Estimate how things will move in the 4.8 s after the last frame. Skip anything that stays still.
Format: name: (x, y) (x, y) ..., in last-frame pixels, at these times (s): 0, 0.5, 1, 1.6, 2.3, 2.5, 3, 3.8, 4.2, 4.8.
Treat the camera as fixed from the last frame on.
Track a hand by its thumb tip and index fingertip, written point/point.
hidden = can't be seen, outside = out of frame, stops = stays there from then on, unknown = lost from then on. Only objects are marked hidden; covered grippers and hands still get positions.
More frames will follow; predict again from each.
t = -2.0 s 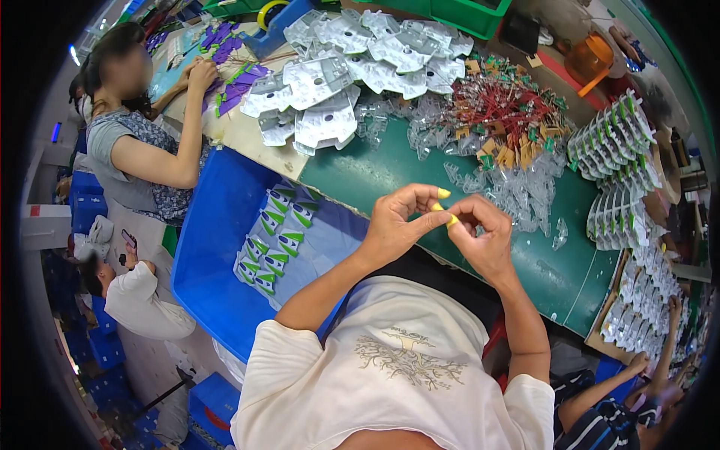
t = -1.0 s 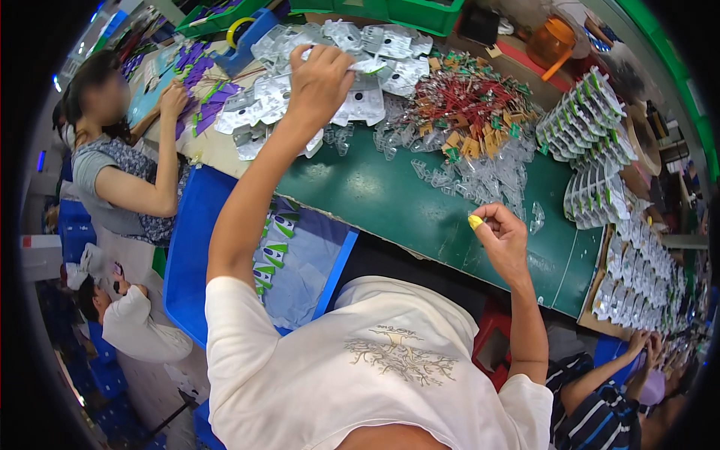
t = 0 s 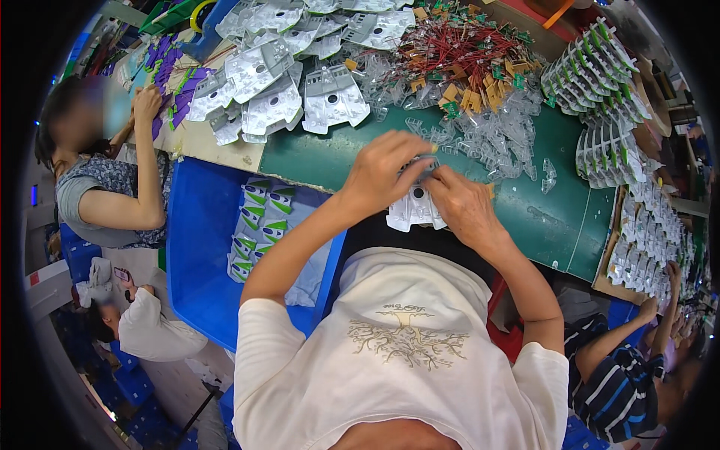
silver plastic toy shell: (416, 196) (439, 203) (439, 207) (442, 203) (442, 206) (440, 205) (510, 175) (634, 152) stops
small circuit board with red LED wires: (489, 191) hidden hidden hidden (432, 218) (432, 226) (497, 197) hidden hidden hidden
small circuit board with red LED wires: hidden hidden hidden hidden hidden hidden hidden hidden (509, 69) (510, 199)
clear plastic insert: hidden (442, 168) (442, 178) (445, 177) (448, 180) (446, 179) (511, 144) hidden hidden hidden
left hand: (427, 167)/(425, 152) (422, 186)/(431, 166) (423, 203)/(433, 189) (432, 198)/(444, 162) (433, 203)/(458, 165) (430, 201)/(454, 164) (413, 175)/(419, 153) (424, 186)/(430, 174) (426, 185)/(430, 175) (429, 173)/(430, 156)
right hand: (438, 195)/(431, 186) (462, 204)/(451, 193) (457, 200)/(453, 194) (458, 219)/(460, 199) (457, 233)/(449, 223) (470, 228)/(471, 217) (544, 202)/(552, 193) (651, 176)/(654, 171) (521, 70)/(515, 59) (498, 150)/(494, 144)

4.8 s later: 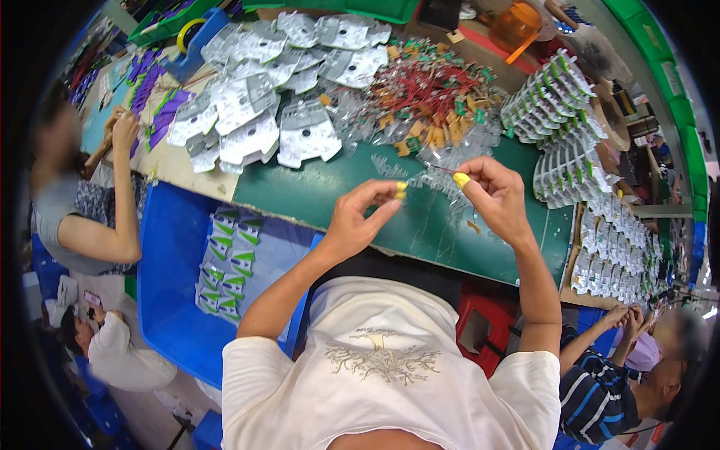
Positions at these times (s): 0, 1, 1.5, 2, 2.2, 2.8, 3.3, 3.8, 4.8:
silver plastic toy shell: (307, 134) (307, 134) (307, 134) (378, 223) (381, 226) (388, 235) (394, 238) (397, 239) (400, 239)
small circuit board with red LED wires: (472, 225) (427, 224) (444, 215) (426, 219) hidden hidden hidden hidden hidden
clear plastic insert: hidden hidden hidden (395, 169) (395, 169) (396, 165) (369, 190) (396, 212) (403, 214)
left hand: (396, 204)/(397, 188) (423, 221)/(420, 205) (340, 170)/(343, 149) (370, 251)/(376, 238) (378, 255)/(379, 237) (382, 172)/(393, 164) (373, 193)/(370, 178) (367, 232)/(383, 221) (388, 233)/(398, 200)
right hand: (461, 181)/(456, 175) (434, 225)/(431, 218) (437, 214)/(436, 210) (428, 224)/(425, 215) (402, 225)/(401, 218) (408, 236)/(399, 225) (415, 238)/(406, 228) (419, 237)/(405, 226) (420, 243)/(416, 227)

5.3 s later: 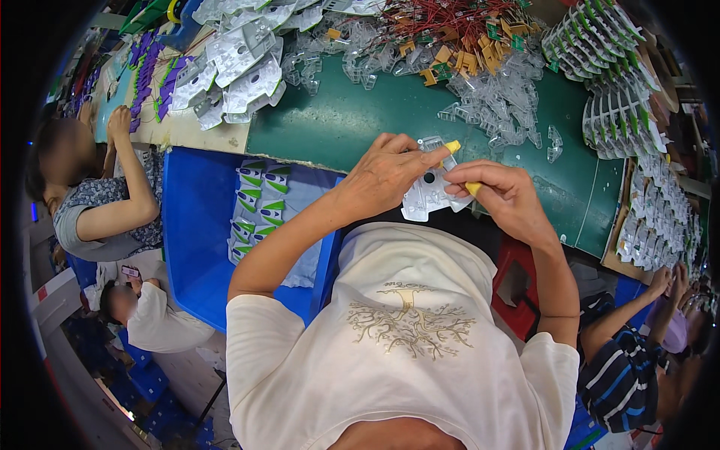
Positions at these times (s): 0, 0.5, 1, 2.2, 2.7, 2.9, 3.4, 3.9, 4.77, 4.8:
silver plastic toy shell: (431, 179) (429, 178) (434, 179) (649, 66) (658, 66) (658, 66) hidden hidden hidden hidden
small circuit board with red LED wires: (459, 196) (419, 202) (422, 206) hidden hidden hidden hidden hidden hidden hidden
small circuit board with red LED wires: hidden hidden hidden hidden hidden hidden (507, 4) outside (484, 146) (482, 145)
left hand: (415, 175)/(449, 145) (418, 171)/(443, 137) (417, 155)/(414, 128) (426, 161)/(432, 150) (432, 167)/(440, 156) (434, 169)/(441, 156) (439, 171)/(446, 162) (439, 173)/(446, 162) (456, 144)/(454, 131) (457, 145)/(454, 132)
right hand: (472, 192)/(451, 180) (461, 209)/(454, 193) (472, 203)/(481, 193) (665, 87)/(664, 84) (637, 72)/(634, 62) (544, 53)/(540, 43) outside unknown

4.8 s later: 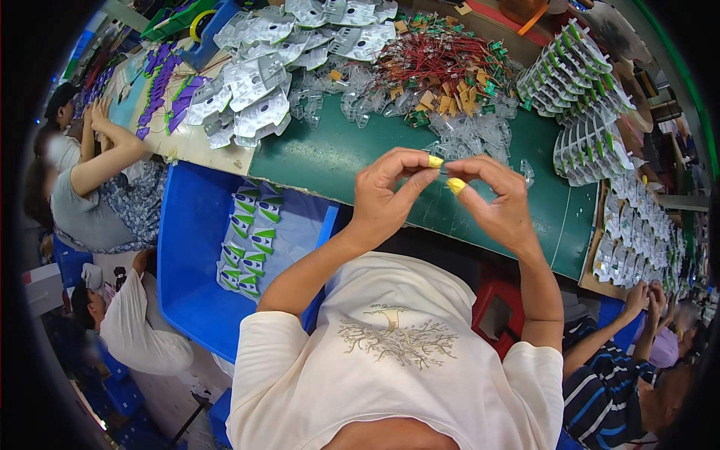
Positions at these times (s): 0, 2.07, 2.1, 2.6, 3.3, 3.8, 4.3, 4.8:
silver plastic toy shell: (257, 78) (257, 78) (257, 78) (268, 88) (398, 184) (397, 189) (407, 204) (408, 205)
small circuit board with red LED wires: (453, 174) (465, 227) (470, 229) hidden hidden hidden hidden hidden
clear plastic insert: hidden hidden hidden hidden hidden hidden (346, 136) (370, 151)
left hand: (432, 175)/(430, 164) (281, 110)/(259, 80) (273, 105)/(256, 80) (287, 110)/(289, 82) (397, 230)/(395, 202) (368, 143)/(360, 131) (340, 149)/(338, 130) (358, 171)/(362, 156)
right hand: (456, 184)/(453, 170) (448, 194)/(445, 190) (451, 197)/(448, 193) (439, 195)/(437, 193) (425, 188)/(423, 179) (421, 193)/(409, 182) (433, 209)/(421, 197) (435, 207)/(422, 196)

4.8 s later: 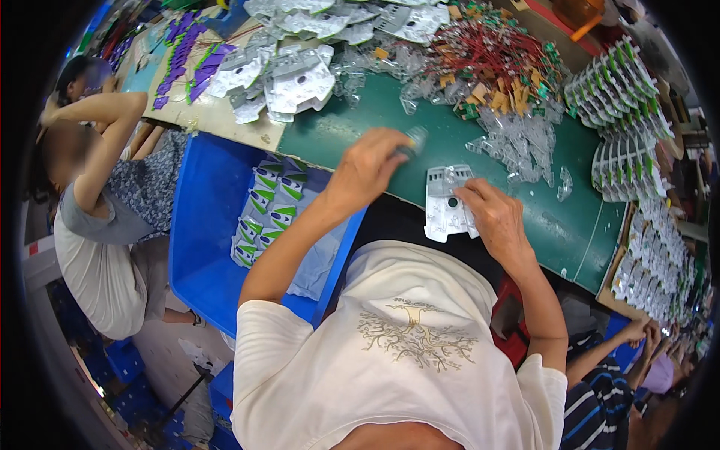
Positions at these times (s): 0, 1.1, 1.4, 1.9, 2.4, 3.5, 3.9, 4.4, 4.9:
silver plastic toy shell: (451, 202) (456, 202) (454, 202) (457, 203) (559, 218) (577, 221) stops
small circuit board with red LED wires: hidden hidden (453, 217) (492, 218) (548, 224) (569, 226) stops
small circuit board with red LED wires: hidden hidden hidden hidden hidden (550, 130) (506, 161) (489, 179) (470, 187)
clear plastic insert: (416, 139) (457, 172) (456, 172) (461, 174) (564, 198) (580, 201) stops
left hand: (399, 159)/(406, 144) (444, 198)/(475, 169) (441, 198)/(472, 166) (446, 199)/(473, 165) (443, 181)/(454, 165) (448, 181)/(452, 175) (461, 173)/(466, 142) (472, 182)/(472, 168) (461, 190)/(461, 175)
right hand: (475, 206)/(463, 193) (479, 215)/(479, 199) (485, 227)/(477, 213) (496, 228)/(501, 211) (571, 250)/(577, 244) (571, 89)/(564, 79) (509, 167)/(508, 146) (494, 192)/(495, 173) (473, 193)/(471, 185)

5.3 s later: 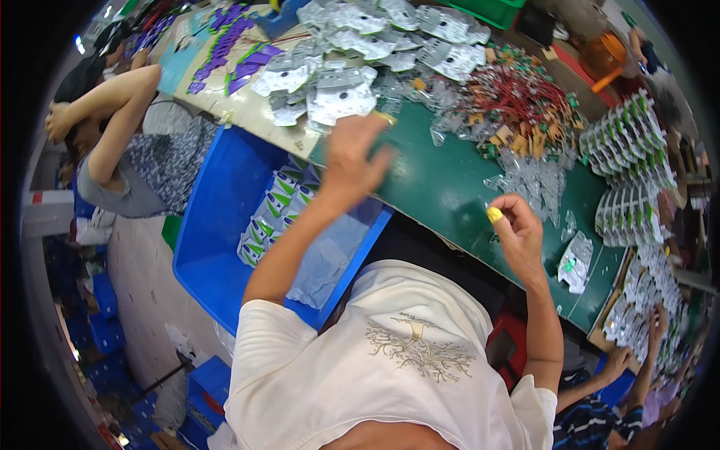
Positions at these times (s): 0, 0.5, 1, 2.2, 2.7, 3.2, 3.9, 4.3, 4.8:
silver plastic toy shell: (341, 96) (431, 173) (460, 223) (432, 228) (458, 253) (466, 239) (472, 237) stops
small circuit board with red LED wires: (495, 223) (510, 242) hidden hidden hidden hidden hidden (495, 281) (458, 249)
clear plastic insert: hidden hidden hidden hidden (417, 174) (474, 214) (478, 212) stops
left hand: (387, 151)/(386, 124) (411, 199)/(420, 192) (444, 251)/(449, 238) (391, 169)/(402, 158) (406, 187)/(411, 171) (445, 225)/(461, 218) (458, 231)/(474, 212) (457, 230)/(492, 211) (457, 227)/(491, 206)
right hand: (489, 214)/(489, 209) (508, 241)/(508, 236) (471, 228)/(473, 220) (425, 214)/(425, 209) (457, 236)/(453, 231) (479, 244)/(472, 229) (482, 249)/(488, 234) (498, 260)/(490, 242) (489, 267)/(488, 258)

